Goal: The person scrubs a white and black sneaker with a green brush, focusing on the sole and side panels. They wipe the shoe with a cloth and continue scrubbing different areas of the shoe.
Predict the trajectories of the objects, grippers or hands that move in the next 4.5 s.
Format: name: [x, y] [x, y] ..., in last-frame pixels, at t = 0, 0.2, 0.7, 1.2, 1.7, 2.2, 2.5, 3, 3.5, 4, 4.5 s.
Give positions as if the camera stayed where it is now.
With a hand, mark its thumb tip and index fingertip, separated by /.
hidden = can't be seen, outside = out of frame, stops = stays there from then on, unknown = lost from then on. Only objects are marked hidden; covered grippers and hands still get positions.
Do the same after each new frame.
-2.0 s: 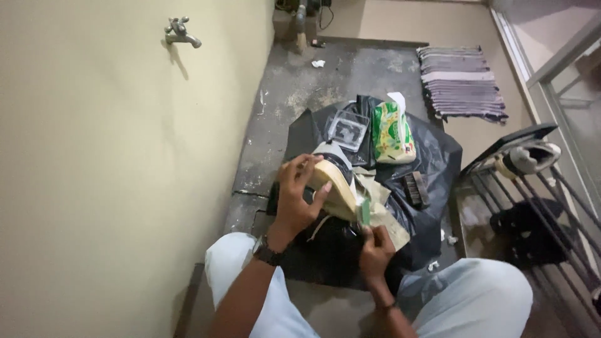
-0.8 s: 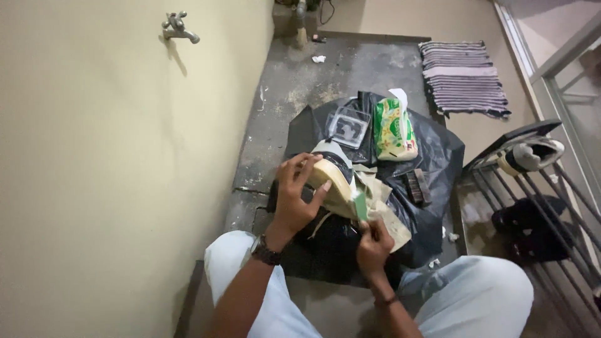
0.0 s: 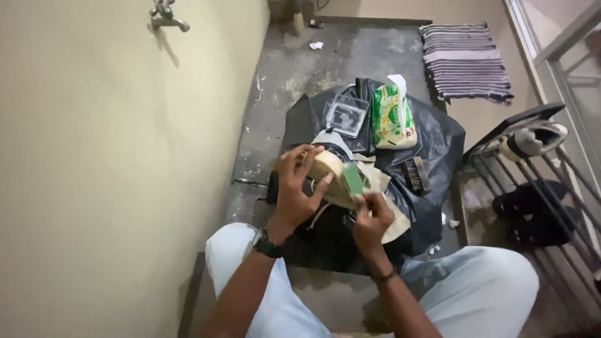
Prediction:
white and black sneaker: [331, 167] [328, 166] [328, 167] [328, 170] [325, 167] [324, 175] [318, 183] [316, 194] [324, 164] [344, 182] [339, 189]
green brush: [356, 187] [345, 174] [348, 180] [365, 212] [344, 181] [387, 206] [398, 187] [389, 176] [415, 198] stops
beige cloth: [380, 192] [380, 192] [380, 192] [380, 192] [380, 192] [380, 192] [380, 192] [380, 192] [378, 198] [443, 208] [437, 207]
left hand: [330, 175]/[322, 146] [327, 177]/[320, 145] [326, 175]/[318, 146] [322, 175]/[314, 148] [320, 172]/[311, 142] [324, 183]/[310, 148] [313, 208]/[294, 167] [308, 226]/[304, 175] [324, 193]/[291, 150] [350, 220]/[323, 188] [346, 211]/[323, 206]
right hand: [359, 194]/[361, 201] [348, 181]/[351, 189] [350, 183]/[354, 192] [370, 220]/[373, 232] [347, 186]/[350, 194] [390, 218]/[394, 222] [399, 196]/[406, 196] [384, 199]/[385, 189] [381, 198]/[380, 190] [406, 179]/[405, 175] [398, 174]/[395, 167]

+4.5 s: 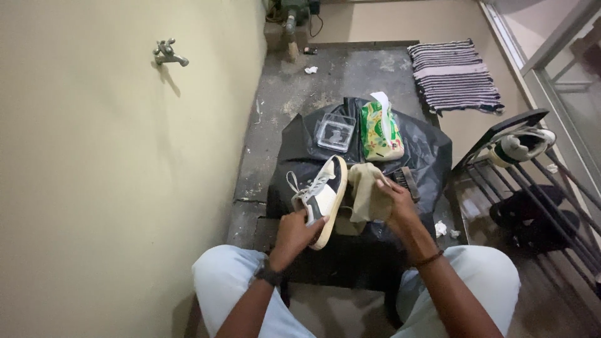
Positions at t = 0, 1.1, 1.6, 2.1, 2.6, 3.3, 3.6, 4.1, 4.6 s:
white and black sneaker: [322, 198] [317, 189] [328, 207] [332, 213] [319, 199] [305, 183] [287, 165] [309, 163] [335, 199]
beige cloth: [365, 196] [335, 200] [341, 184] [343, 177] [329, 172] [318, 169] [309, 172] [322, 180] [348, 170]
left hand: [329, 218]/[309, 216] [306, 190]/[312, 189] [322, 201]/[318, 215] [320, 204]/[312, 219] [309, 184]/[309, 200] [301, 175]/[313, 185] [286, 166]/[297, 165] [302, 174]/[303, 169] [330, 201]/[318, 218]
right hand: [375, 181]/[374, 176] [331, 245]/[317, 235] [348, 180]/[344, 171] [356, 180]/[349, 175] [328, 212]/[325, 202] [319, 221]/[314, 200] [314, 227]/[306, 210] [327, 207]/[323, 192] [362, 174]/[355, 173]

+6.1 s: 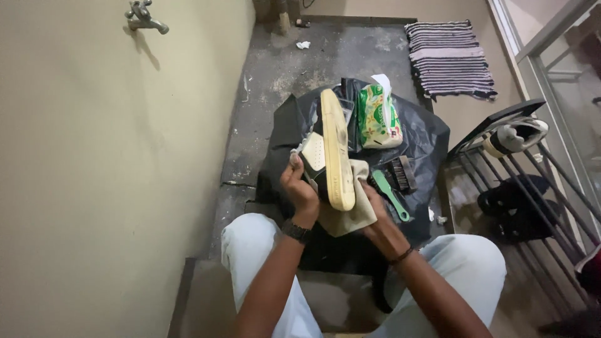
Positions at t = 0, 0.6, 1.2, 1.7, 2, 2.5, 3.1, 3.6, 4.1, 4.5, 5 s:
white and black sneaker: [326, 150] [326, 135] [293, 129] [282, 135] [299, 148] [332, 175] [338, 179] [342, 182] [342, 182] [339, 180] [333, 178]
green brush: [390, 194] [390, 194] [390, 194] [390, 194] [390, 194] [390, 194] [390, 194] [390, 194] [396, 191] [409, 174] [407, 166]
beige cloth: [351, 205] [344, 213] [347, 192] [334, 195] [356, 204] stops
left hand: [296, 153]/[307, 150] [301, 160]/[312, 171] [277, 154]/[284, 162] [267, 159]/[274, 171] [281, 155]/[285, 173] [317, 169]/[315, 185] [331, 175]/[328, 180] [322, 172]/[326, 176] [328, 176]/[329, 176] [325, 175]/[328, 175] [322, 175]/[323, 177]
right hand: [353, 186]/[344, 181] [357, 197]/[343, 195] [378, 175]/[371, 169] [330, 185]/[324, 178] [371, 178]/[361, 175] [422, 180]/[426, 178] [408, 181]/[411, 181] [412, 183]/[422, 174] [395, 206]/[399, 191] [412, 191]/[416, 167] [411, 180]/[406, 167]

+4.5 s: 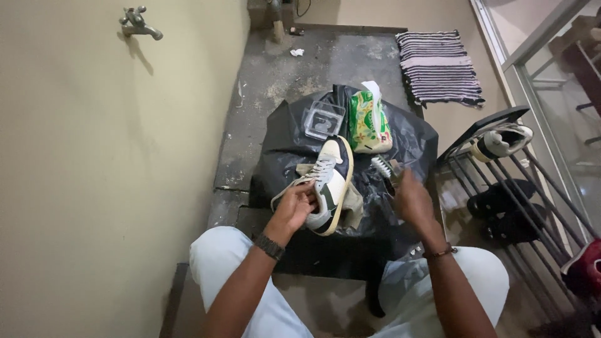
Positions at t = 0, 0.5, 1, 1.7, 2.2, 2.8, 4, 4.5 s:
white and black sneaker: [330, 183] [323, 181] [320, 184] [311, 185] [309, 187] [311, 190] [322, 191] [323, 192]
green brush: [390, 177] [384, 169] [357, 133] [325, 121] [334, 118] [341, 129] [354, 199] [350, 206]
left hand: [316, 179]/[318, 179] [312, 179]/[314, 180] [320, 185]/[317, 179] [302, 179]/[302, 186] [295, 181]/[297, 191] [299, 181]/[297, 189] [308, 181]/[307, 192] [308, 182]/[306, 193]
right hand: [401, 194]/[405, 171] [400, 183]/[395, 170] [374, 147]/[371, 140] [334, 141]/[329, 127] [344, 134]/[342, 119] [358, 140]/[360, 139] [359, 207]/[359, 195] [356, 210]/[358, 205]

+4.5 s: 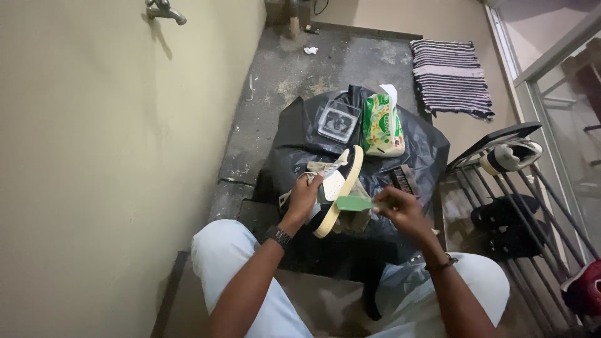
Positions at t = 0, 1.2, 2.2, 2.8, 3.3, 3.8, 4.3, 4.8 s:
green brush: [364, 204] [379, 184] [368, 192] [358, 216] [360, 202] [364, 193] [363, 200] [354, 218]
right hand: [370, 208]/[372, 203] [383, 195]/[387, 191] [375, 200]/[377, 197] [361, 220]/[363, 212] [368, 208]/[368, 208] [370, 204]/[371, 200] [370, 207]/[370, 208] [361, 219]/[361, 220]

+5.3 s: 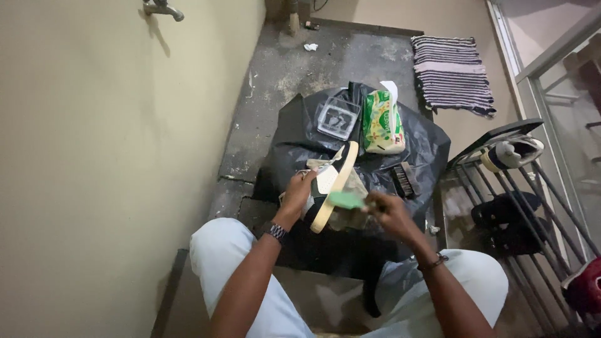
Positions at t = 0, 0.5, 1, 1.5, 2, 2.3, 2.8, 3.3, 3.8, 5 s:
green brush: [356, 203] [372, 177] [367, 180] [361, 204] [364, 192] [355, 206] [342, 219] [346, 210] [355, 196] [367, 176]
right hand: [359, 211]/[360, 206] [376, 191]/[381, 190] [370, 189]/[373, 187] [367, 210]/[365, 206] [373, 194]/[369, 189] [366, 205]/[360, 203] [355, 224]/[349, 222] [363, 218]/[356, 216] [370, 205]/[366, 206] [377, 186]/[375, 181]

